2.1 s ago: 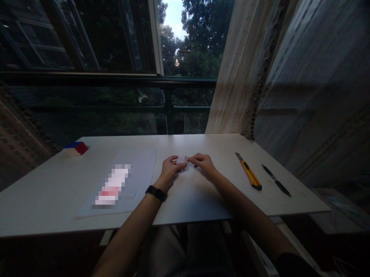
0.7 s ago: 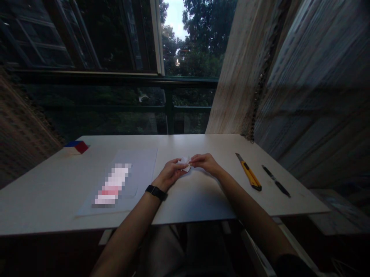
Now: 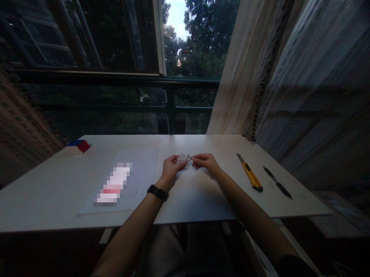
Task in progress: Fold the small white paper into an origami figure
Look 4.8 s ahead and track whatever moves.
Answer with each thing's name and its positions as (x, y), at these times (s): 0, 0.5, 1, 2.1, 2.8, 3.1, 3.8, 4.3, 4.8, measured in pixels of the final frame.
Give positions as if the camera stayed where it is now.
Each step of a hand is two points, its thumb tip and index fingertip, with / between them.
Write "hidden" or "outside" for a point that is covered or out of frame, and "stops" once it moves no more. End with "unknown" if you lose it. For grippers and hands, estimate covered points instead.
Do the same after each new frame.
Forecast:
left hand: (189, 163)/(183, 159) (190, 163)/(187, 159) (191, 163)/(188, 160) (190, 163)/(185, 161) (187, 159)/(181, 155) (163, 157)/(154, 149) (175, 155)/(172, 150) (186, 164)/(184, 163) (186, 163)/(183, 165)
right hand: (193, 161)/(192, 160) (196, 159)/(193, 162) (193, 162)/(192, 164) (189, 162)/(192, 167) (190, 160)/(192, 163) (194, 157)/(195, 161) (189, 160)/(191, 163) (186, 162)/(187, 167) (186, 164)/(187, 170)

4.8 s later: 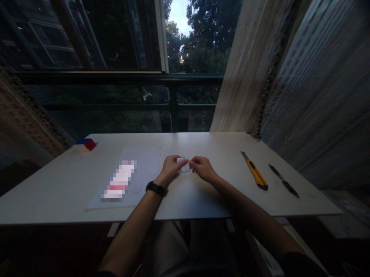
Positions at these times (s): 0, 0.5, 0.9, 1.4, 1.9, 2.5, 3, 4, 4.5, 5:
left hand: (189, 161)/(186, 162) (188, 161)/(186, 162) (187, 160)/(183, 153) (187, 159)/(183, 153) (190, 160)/(187, 154) (188, 157)/(184, 165) (191, 160)/(189, 162) (191, 163)/(189, 161) (191, 161)/(187, 157) (192, 162)/(189, 158)
right hand: (189, 162)/(190, 168) (191, 163)/(190, 167) (189, 162)/(190, 167) (189, 161)/(191, 167) (187, 159)/(193, 167) (187, 161)/(193, 166) (186, 166)/(192, 168) (185, 170)/(190, 173) stops

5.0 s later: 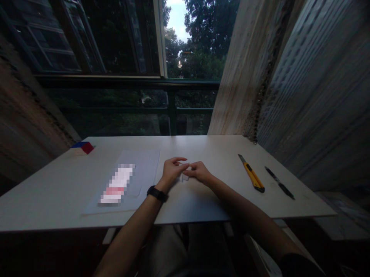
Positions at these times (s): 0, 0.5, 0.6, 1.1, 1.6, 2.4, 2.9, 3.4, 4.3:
small white folded paper: (184, 172) (184, 171) (184, 171) (186, 171) (182, 167) (185, 163) (187, 163) (187, 166) (187, 163)
left hand: (190, 165)/(187, 161) (189, 163)/(186, 161) (189, 164)/(187, 161) (189, 163)/(187, 163) (182, 158)/(180, 158) (183, 158)/(181, 154) (191, 166)/(188, 158) (190, 166)/(189, 165) (185, 160)/(185, 159)
right hand: (183, 173)/(191, 176) (183, 171)/(190, 174) (183, 171)/(190, 174) (184, 171)/(192, 173) (186, 168)/(187, 161) (186, 167)/(186, 154) (190, 164)/(187, 159) (188, 167)/(188, 167) (192, 157)/(189, 158)

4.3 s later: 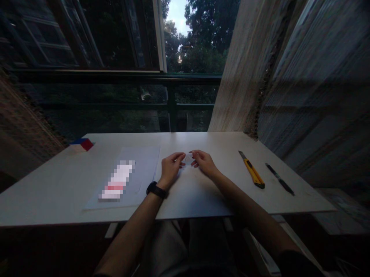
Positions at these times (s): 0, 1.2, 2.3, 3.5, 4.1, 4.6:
left hand: (185, 156)/(185, 155) (186, 159)/(185, 151) (186, 160)/(186, 155) (189, 162)/(187, 158) stops
right hand: (192, 154)/(189, 154) (190, 158)/(190, 153) (188, 161)/(188, 152) (191, 163)/(190, 158) stops

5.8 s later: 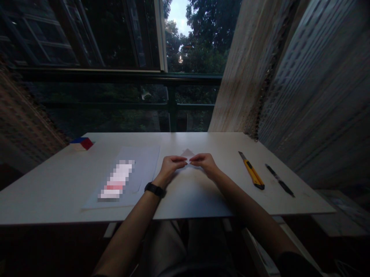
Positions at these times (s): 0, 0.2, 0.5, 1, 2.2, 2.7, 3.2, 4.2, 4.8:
left hand: (188, 164)/(187, 160) (188, 164)/(187, 159) (189, 165)/(187, 161) (188, 161)/(187, 161) (186, 157)/(186, 157) (188, 162)/(187, 159) stops

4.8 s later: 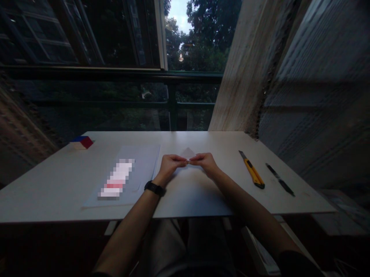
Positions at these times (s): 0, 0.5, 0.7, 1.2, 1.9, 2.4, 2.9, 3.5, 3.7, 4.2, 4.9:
left hand: (189, 163)/(185, 161) (189, 162)/(185, 159) (188, 162)/(184, 159) (188, 162)/(185, 159) (187, 162)/(186, 160) (188, 161)/(185, 158) (189, 161)/(178, 156) (192, 163)/(183, 154) (190, 162)/(180, 154) (190, 163)/(182, 153) (190, 163)/(184, 151)
right hand: (189, 163)/(191, 160) (190, 163)/(195, 159) (190, 162)/(198, 156) (190, 164)/(193, 155) (189, 163)/(193, 160) (188, 162)/(193, 160) (190, 161)/(197, 155) (190, 163)/(196, 155) (188, 165)/(193, 155) (186, 170)/(187, 153) (185, 167)/(187, 150)

